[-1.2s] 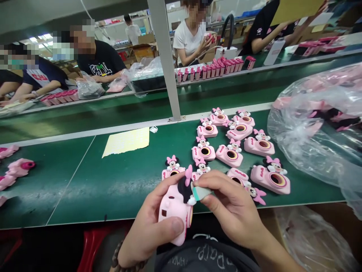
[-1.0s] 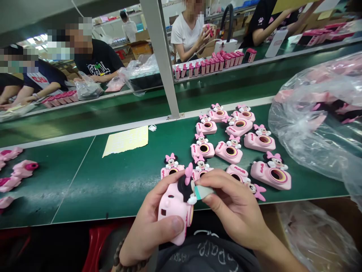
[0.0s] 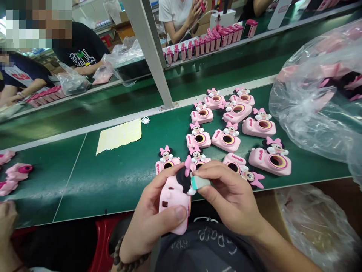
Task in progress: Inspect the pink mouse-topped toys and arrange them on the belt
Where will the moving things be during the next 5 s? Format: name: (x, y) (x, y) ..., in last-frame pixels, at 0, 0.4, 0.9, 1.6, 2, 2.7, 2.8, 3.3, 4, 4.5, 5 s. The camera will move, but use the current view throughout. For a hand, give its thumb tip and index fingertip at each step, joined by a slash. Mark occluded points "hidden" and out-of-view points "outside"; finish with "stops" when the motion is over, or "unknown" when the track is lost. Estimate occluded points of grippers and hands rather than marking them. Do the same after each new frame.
pink Minnie Mouse toy camera case: (175, 198) (173, 198) (173, 199) (179, 194) (181, 192) (183, 195) (182, 197) (177, 197) (178, 192) (182, 192) (181, 197)
white and teal eraser: (200, 182) (196, 173) (196, 169) (200, 170) (199, 175) (203, 174) (201, 177) (196, 181) (196, 174) (198, 169) (219, 170)
left hand: (181, 209)/(179, 170) (170, 207)/(177, 171) (167, 207)/(175, 173) (174, 200)/(184, 171) (175, 195)/(185, 169) (180, 200)/(185, 173) (179, 201)/(184, 173) (175, 200)/(180, 173) (179, 194)/(180, 171) (185, 195)/(182, 171) (171, 199)/(190, 175)
right hand: (200, 183)/(195, 174) (195, 181)/(191, 174) (194, 179)/(192, 173) (197, 178)/(200, 173) (198, 177)/(201, 172) (200, 182)/(202, 175) (198, 183)/(200, 176) (194, 184)/(194, 178) (193, 180)/(192, 175) (195, 179)/(195, 174) (215, 177)/(217, 165)

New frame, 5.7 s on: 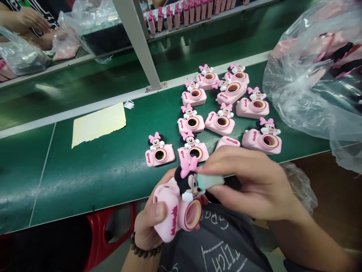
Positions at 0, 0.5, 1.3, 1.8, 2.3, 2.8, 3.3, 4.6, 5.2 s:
pink Minnie Mouse toy camera case: (178, 202) (173, 209) (164, 222) (168, 207) (170, 201) (170, 190) (165, 192) (163, 192) (159, 191)
white and teal eraser: (210, 181) (206, 180) (190, 190) (189, 177) (188, 173) (186, 166) (198, 151) (178, 189) (177, 181)
right hand: (211, 184)/(199, 176) (203, 190)/(194, 170) (189, 199)/(181, 186) (188, 191)/(179, 182) (187, 185)/(176, 175) (185, 177)/(175, 168) (202, 158)/(197, 146) (179, 188)/(177, 186) (176, 189)/(173, 186)

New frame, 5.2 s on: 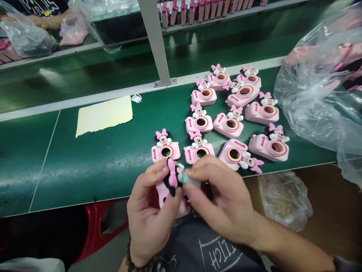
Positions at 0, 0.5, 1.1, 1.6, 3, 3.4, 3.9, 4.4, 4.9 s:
pink Minnie Mouse toy camera case: (172, 189) (170, 180) (183, 189) (185, 200) (182, 202) (181, 200) (182, 200) (177, 200) (172, 192)
white and teal eraser: (191, 181) (186, 172) (216, 175) (211, 192) (204, 198) (196, 206) (204, 180) (208, 162) (213, 162)
left hand: (175, 191)/(167, 176) (173, 183)/(166, 169) (178, 187)/(173, 169) (182, 193)/(180, 172) (184, 201)/(172, 184) (186, 199)/(173, 184) (186, 199)/(172, 183) (179, 201)/(165, 186) (168, 195)/(158, 176)
right hand: (189, 188)/(188, 185) (186, 185)/(184, 182) (212, 182)/(215, 172) (204, 203)/(207, 187) (199, 200)/(199, 197) (199, 192)/(199, 193) (199, 190)/(199, 193) (201, 186)/(202, 192) (210, 163)/(212, 159)

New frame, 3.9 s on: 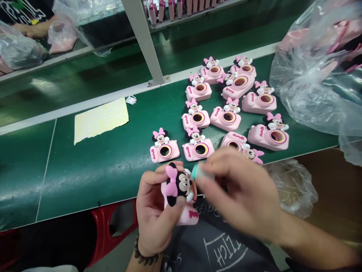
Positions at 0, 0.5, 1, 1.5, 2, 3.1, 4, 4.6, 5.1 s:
pink Minnie Mouse toy camera case: (180, 195) (175, 196) (170, 189) (177, 203) (175, 200) (178, 189) (183, 181) (185, 190) (179, 195)
white and teal eraser: (201, 174) (203, 154) (209, 154) (210, 168) (184, 190) (191, 182) (193, 164) (196, 178) (211, 159)
left hand: (184, 194)/(169, 179) (178, 197)/(161, 183) (166, 192)/(154, 174) (167, 194)/(173, 175) (184, 199)/(169, 183) (184, 186)/(177, 172) (183, 182)/(174, 169) (187, 188)/(177, 172) (177, 194)/(171, 175)
right hand: (196, 184)/(196, 186) (198, 179)/(199, 185) (206, 156)/(207, 152) (212, 171)/(206, 159) (164, 218)/(183, 190) (191, 172)/(203, 181) (194, 167)/(207, 178) (194, 177)/(211, 186) (207, 160)/(219, 169)

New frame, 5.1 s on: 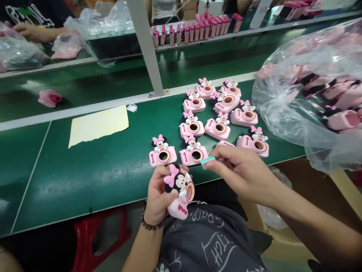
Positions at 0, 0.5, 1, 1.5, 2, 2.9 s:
pink Minnie Mouse toy camera case: (180, 193) (161, 200) (138, 199) (133, 195) (115, 195) (117, 186)
white and teal eraser: (208, 162) (187, 168) (162, 127) (140, 154) (144, 134) (152, 132)
left hand: (178, 192)/(173, 175) (151, 195)/(156, 177) (125, 194)/(145, 168) (119, 191)/(134, 171) (97, 191)/(119, 163) (101, 180)/(127, 162)
right hand: (205, 162)/(214, 171) (185, 166)/(192, 174) (162, 129)/(164, 127) (135, 159)/(142, 163) (139, 136)/(148, 136) (155, 132)/(155, 133)

